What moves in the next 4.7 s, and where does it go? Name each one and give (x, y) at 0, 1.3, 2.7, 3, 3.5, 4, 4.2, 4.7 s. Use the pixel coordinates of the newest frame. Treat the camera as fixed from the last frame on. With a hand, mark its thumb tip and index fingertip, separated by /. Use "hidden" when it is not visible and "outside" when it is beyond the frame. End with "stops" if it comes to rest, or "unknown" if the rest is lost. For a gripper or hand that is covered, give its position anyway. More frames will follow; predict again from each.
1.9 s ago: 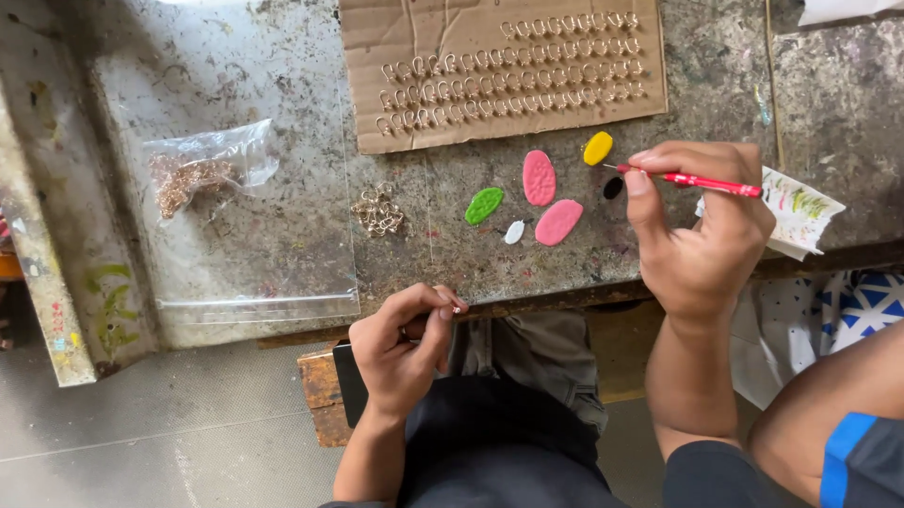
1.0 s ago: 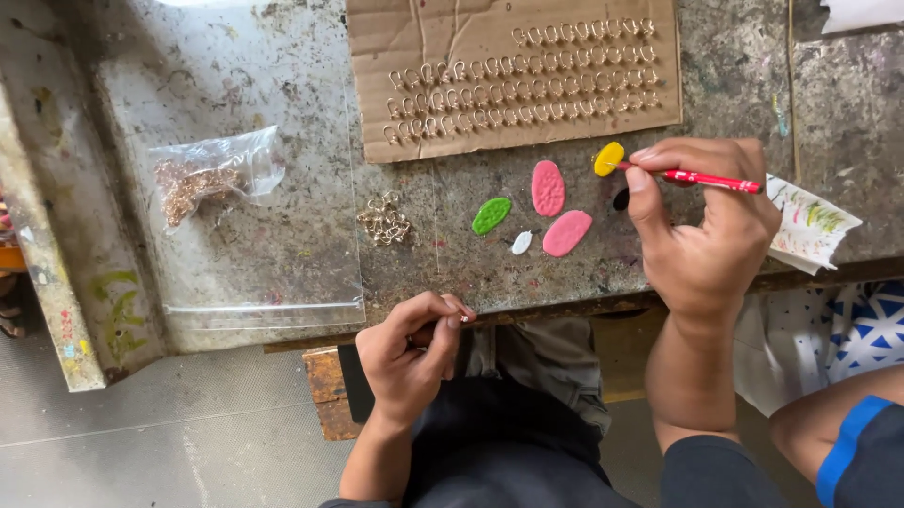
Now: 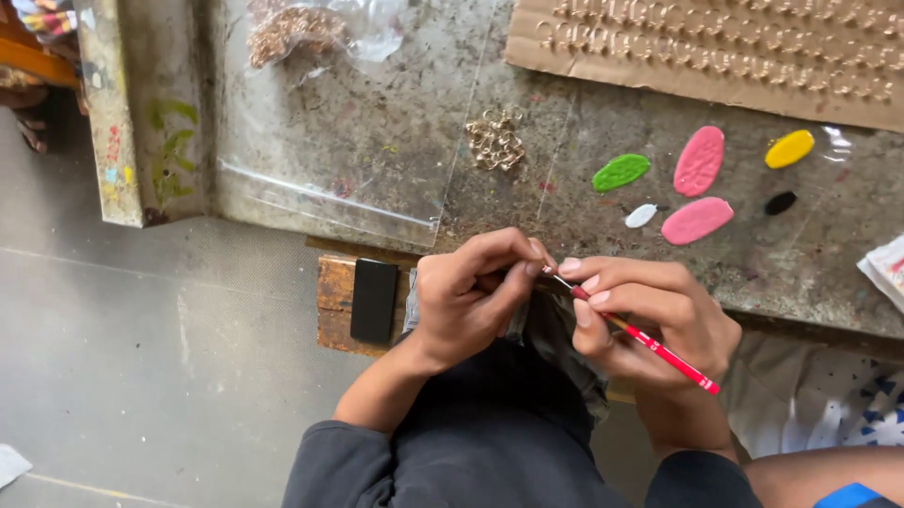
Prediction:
red needle-tipped painting tool: (636, 333) (627, 335) (626, 334) (643, 341) outside outside outside outside
right hand: (583, 296)/(597, 302) (578, 312)/(595, 306) (578, 299)/(596, 306) (588, 308)/(614, 311) (874, 244)/(893, 251) (885, 154)/(885, 163) (874, 148)/(875, 156) (894, 176)/(900, 175)

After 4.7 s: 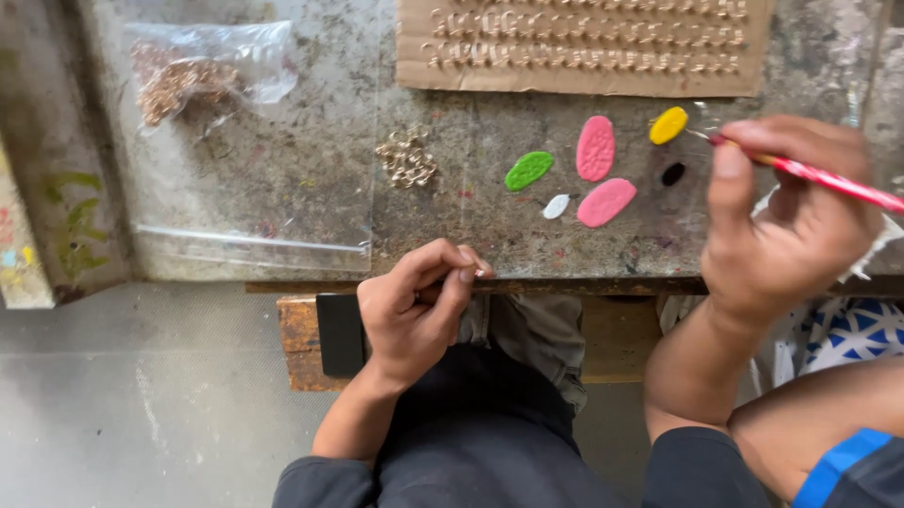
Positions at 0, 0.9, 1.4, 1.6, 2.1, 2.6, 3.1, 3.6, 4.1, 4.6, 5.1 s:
red needle-tipped painting tool: (801, 171) (555, 314) stops
right hand: (736, 139)/(744, 137) (506, 294)/(521, 294) stops

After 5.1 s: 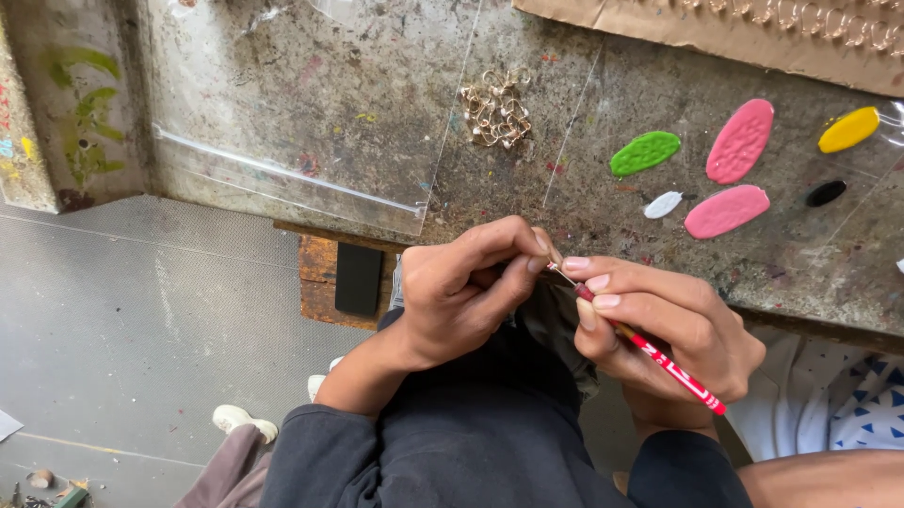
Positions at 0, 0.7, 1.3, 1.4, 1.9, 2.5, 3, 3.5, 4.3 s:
red needle-tipped painting tool: (640, 341) (638, 344) (644, 343) (647, 344) (693, 352) outside outside (876, 372) (758, 352)
left hand: (534, 255)/(535, 253) (536, 257)/(535, 256) (536, 257)/(536, 257) (534, 257)/(536, 257) (540, 255)/(543, 250) (543, 252)/(549, 249) (549, 251)/(554, 250) stops
right hand: (586, 300)/(606, 306) (582, 304)/(602, 310) (588, 300)/(608, 306) (590, 304)/(609, 308) (629, 305)/(653, 303) outside outside (892, 338)/outside (705, 295)/(707, 304)

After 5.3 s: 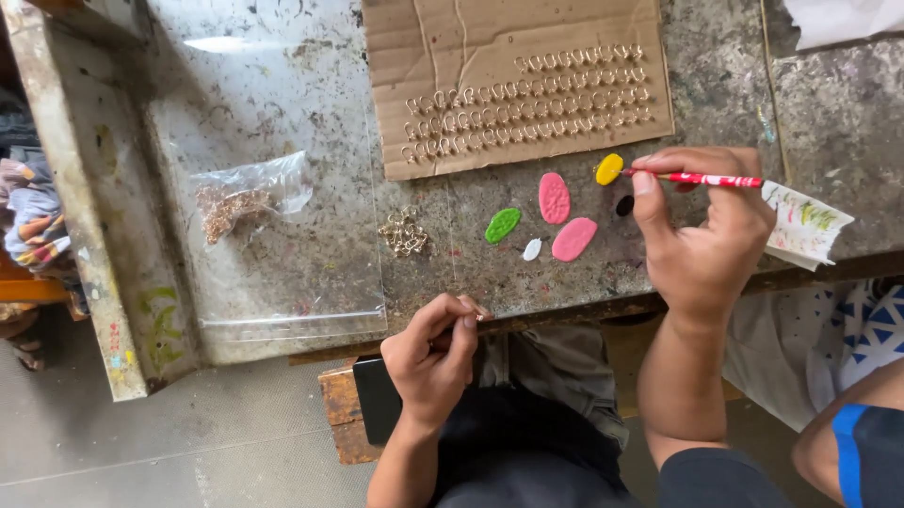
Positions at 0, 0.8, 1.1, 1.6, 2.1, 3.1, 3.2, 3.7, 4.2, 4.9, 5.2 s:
red needle-tipped painting tool: (688, 178) (677, 175) (681, 175) (721, 194) (641, 257) (597, 313) (594, 312) (590, 313) stops
small gold earring: (479, 316) (480, 315) (481, 313) (482, 311) (492, 311) (512, 313) stops
left hand: (470, 310)/(470, 312) (471, 308)/(471, 305) (471, 311)/(471, 304) (471, 310)/(468, 302) (482, 311)/(482, 305) (501, 304)/(503, 306) (497, 306)/(501, 305) (500, 305)/(504, 306) (496, 313)/(501, 307) stops
right hand: (644, 165)/(650, 167) (641, 161)/(643, 164) (639, 162)/(642, 162) (666, 181)/(680, 179) (578, 257)/(589, 251) (536, 315)/(553, 313) (533, 313)/(548, 312) (525, 313)/(542, 312) (533, 315)/(542, 309) stops

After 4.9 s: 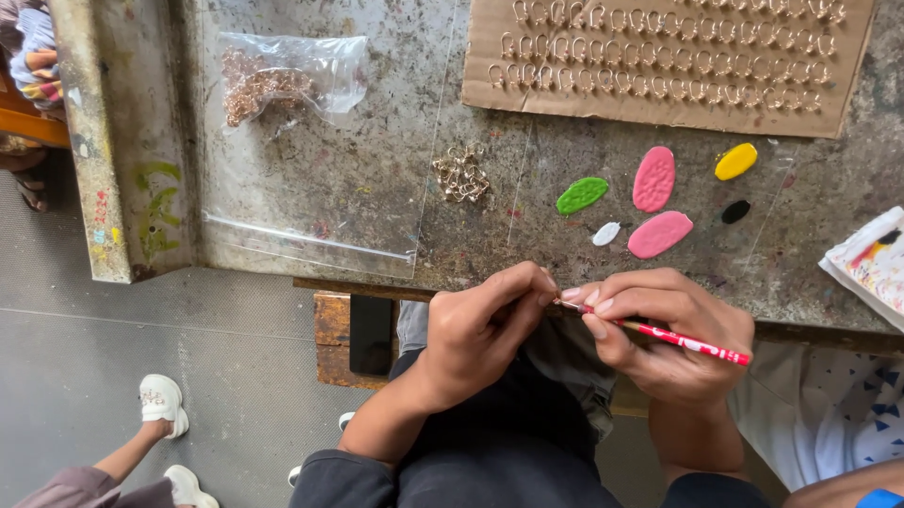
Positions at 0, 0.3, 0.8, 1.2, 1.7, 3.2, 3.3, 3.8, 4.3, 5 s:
red needle-tipped painting tool: (658, 333) (655, 334) (682, 345) (850, 368) (829, 348) (831, 351) (829, 351) (828, 351) (832, 354) (843, 363)
small gold earring: (557, 301) (555, 303) (559, 305) (553, 302) (558, 327) outside outside outside outside (645, 9)
left hand: (539, 293)/(547, 289) (537, 296)/(545, 291) (546, 285)/(565, 283) (538, 295)/(542, 294) (544, 319)/(546, 323) outside outside outside outside outside
right hand: (589, 312)/(600, 310) (588, 311)/(598, 311) (604, 314)/(623, 311) (838, 309)/(842, 336) (858, 295)/(831, 325) (875, 315)/(848, 340) (873, 316)/(844, 337) (871, 315)/(843, 342) (878, 321)/(847, 344) (887, 339)/(849, 346)

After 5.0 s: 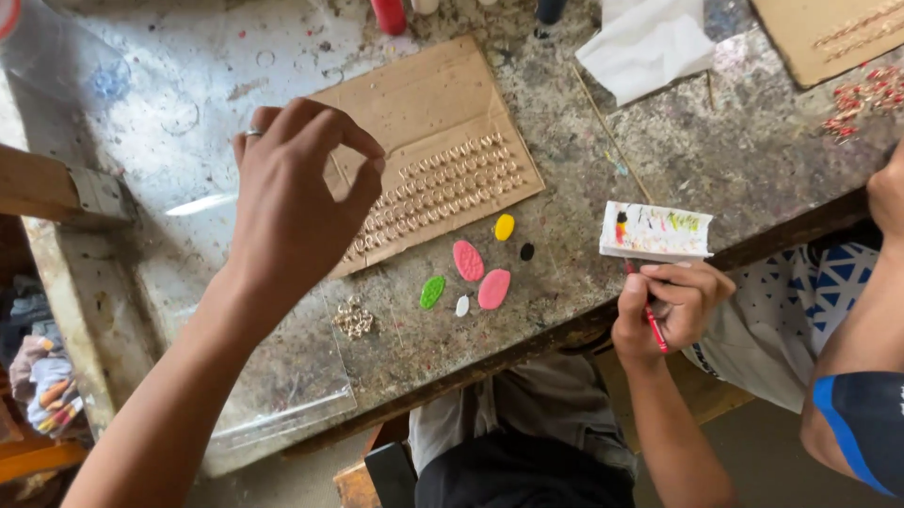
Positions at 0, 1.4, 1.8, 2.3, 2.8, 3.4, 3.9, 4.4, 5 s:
red needle-tipped painting tool: (644, 305) (632, 318) (635, 315) (638, 316) (637, 318) (637, 321) (636, 320) (636, 328) (638, 327)
left hand: (375, 164)/(369, 161) (479, 460)/(482, 446) (324, 370)/(352, 339) (361, 374)/(377, 357) (361, 370)/(374, 351) (352, 363)/(363, 349) (384, 364)/(371, 367) (355, 366)/(364, 357) (354, 370)/(360, 358)
right hand: (644, 278)/(646, 292) (632, 298)/(642, 309) (637, 295)/(646, 305) (640, 298)/(647, 304) (639, 299)/(646, 306) (639, 302)/(648, 311) (636, 299)/(644, 305) (630, 308)/(642, 309) (629, 309)/(643, 305)

